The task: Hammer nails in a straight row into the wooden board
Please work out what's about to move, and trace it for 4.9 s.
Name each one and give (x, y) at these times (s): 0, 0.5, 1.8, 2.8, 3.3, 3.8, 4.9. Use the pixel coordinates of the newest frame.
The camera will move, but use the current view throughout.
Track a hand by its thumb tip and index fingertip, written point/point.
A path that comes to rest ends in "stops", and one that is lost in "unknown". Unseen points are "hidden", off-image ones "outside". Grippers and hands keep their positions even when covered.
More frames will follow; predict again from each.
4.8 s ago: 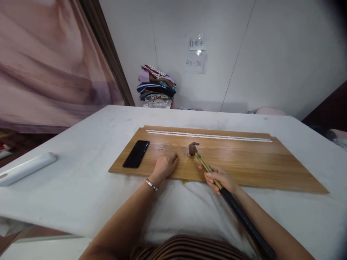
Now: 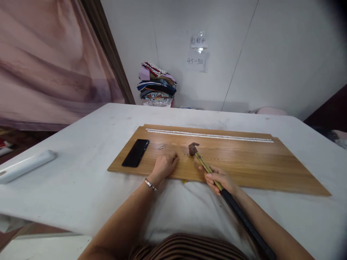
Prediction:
claw hammer with yellow and black handle: (222, 189) (225, 187) (157, 183) stops
left hand: (176, 158)/(177, 158) (207, 146)/(208, 153) (186, 147)/(187, 156) stops
right hand: (207, 175)/(200, 169) (211, 169)/(206, 164) (207, 170)/(205, 171) stops

